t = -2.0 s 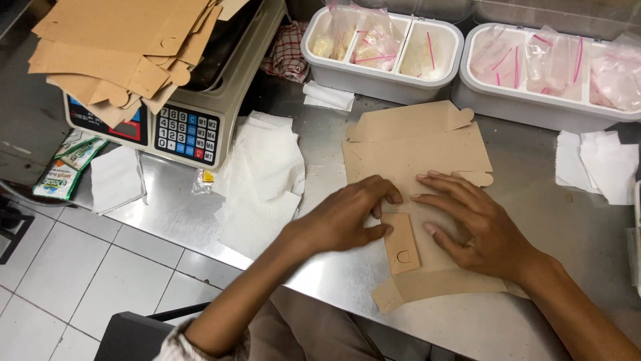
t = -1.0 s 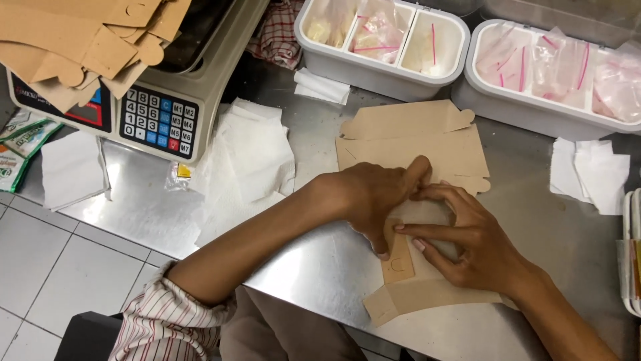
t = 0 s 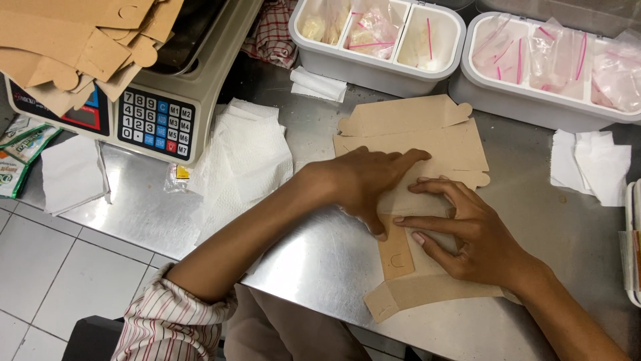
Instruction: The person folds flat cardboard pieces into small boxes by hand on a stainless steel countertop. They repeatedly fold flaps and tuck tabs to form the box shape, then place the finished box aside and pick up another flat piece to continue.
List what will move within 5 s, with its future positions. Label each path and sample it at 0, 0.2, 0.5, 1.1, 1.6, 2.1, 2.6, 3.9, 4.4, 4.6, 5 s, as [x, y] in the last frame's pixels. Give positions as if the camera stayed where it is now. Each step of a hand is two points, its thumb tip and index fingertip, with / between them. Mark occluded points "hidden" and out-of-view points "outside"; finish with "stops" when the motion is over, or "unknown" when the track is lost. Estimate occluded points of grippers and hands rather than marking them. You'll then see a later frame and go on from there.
flat brown cardboard box blank: [424, 206] [424, 207] [425, 207] [424, 205] [423, 205] [426, 208] [425, 207] [426, 208] [425, 208] [426, 207] [438, 209]
left hand: [381, 245]/[427, 159] [376, 228]/[412, 147] [376, 227]/[411, 148] [387, 275]/[449, 165] [386, 278]/[446, 165] [375, 235]/[412, 131] [384, 258]/[427, 151] [381, 231]/[428, 158] [380, 254]/[430, 161] [381, 272]/[437, 166] [386, 261]/[411, 236]
right hand: [415, 234]/[397, 223] [415, 233]/[398, 222] [416, 233]/[398, 223] [415, 235]/[401, 223] [415, 235]/[399, 222] [414, 233]/[398, 223] [414, 235]/[399, 222] [415, 234]/[398, 221] [414, 235]/[398, 222] [430, 231]/[410, 220] [497, 218]/[456, 216]

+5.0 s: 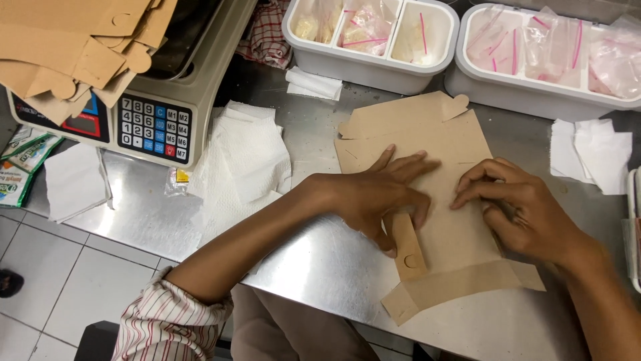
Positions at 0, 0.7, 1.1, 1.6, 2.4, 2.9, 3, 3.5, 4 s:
flat brown cardboard box blank: [436, 203] [466, 170] [425, 189] [402, 206] [409, 225] [409, 226] [408, 226] [382, 225] [381, 224]
left hand: [386, 256]/[411, 231] [398, 74]/[394, 63] [399, 103]/[398, 96] [397, 152]/[389, 134] [424, 198]/[438, 167] [436, 217]/[456, 177] [433, 224]/[458, 188] [430, 205]/[420, 197] [430, 206]/[423, 197]
right hand: [495, 209]/[455, 209] [592, 176]/[555, 181] [516, 160]/[507, 169] [456, 177]/[524, 192] [487, 172]/[530, 131] [482, 178]/[474, 149] [481, 176]/[472, 152] [437, 223]/[450, 144] [454, 193]/[458, 142]

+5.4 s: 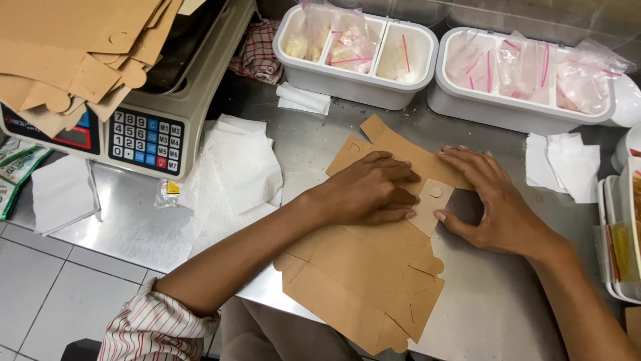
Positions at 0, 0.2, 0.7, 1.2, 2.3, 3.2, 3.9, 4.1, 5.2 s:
flat brown cardboard box blank: [371, 233] [371, 232] [372, 233] [371, 232] [374, 236] [380, 241] [400, 259] stops
left hand: [412, 216]/[412, 206] [412, 215]/[411, 207] [412, 216]/[410, 208] [414, 211]/[407, 198] [362, 137]/[345, 135] [363, 172]/[387, 154] [366, 195]/[379, 176] [365, 196]/[379, 174] [357, 228]/[384, 164]
right hand: [438, 216]/[438, 155] [447, 198]/[441, 155] [442, 205]/[439, 157] [432, 225]/[436, 157] [435, 224]/[434, 162] [458, 210]/[420, 174] [455, 198]/[412, 180] [438, 210]/[389, 200] [436, 212]/[383, 201]

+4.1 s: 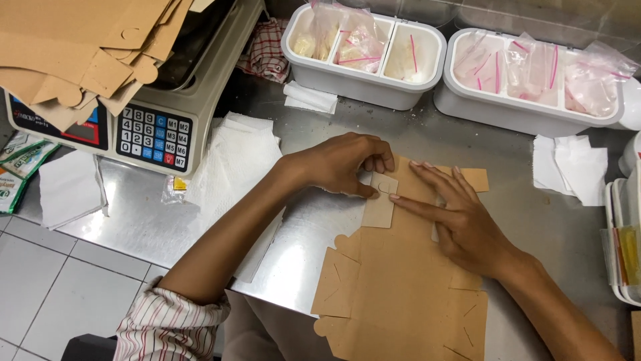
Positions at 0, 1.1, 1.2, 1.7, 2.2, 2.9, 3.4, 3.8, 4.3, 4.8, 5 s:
left hand: [371, 195]/[385, 174] [363, 227]/[390, 163] [363, 220]/[389, 164] [370, 178]/[386, 158] [372, 176]/[385, 157] [364, 220]/[389, 163] [367, 216]/[390, 162] [368, 194]/[386, 162] [372, 173]/[386, 158] [367, 192]/[385, 160] [365, 203]/[387, 159]

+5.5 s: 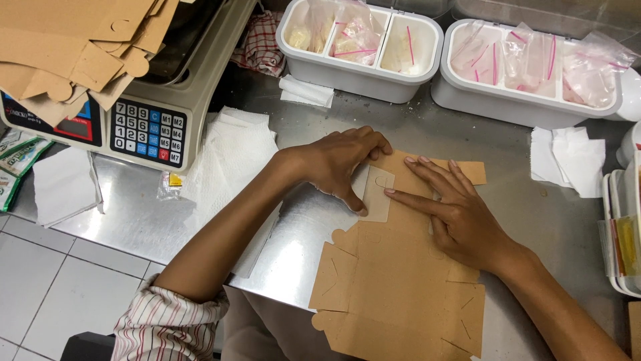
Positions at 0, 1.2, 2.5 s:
flat brown cardboard box blank: [402, 254] [408, 255] [418, 257]
left hand: [360, 216]/[386, 155] [401, 202]/[360, 182] [353, 326]/[371, 321]
right hand: [439, 206]/[387, 194] [459, 199]/[494, 188] [512, 249]/[470, 264]

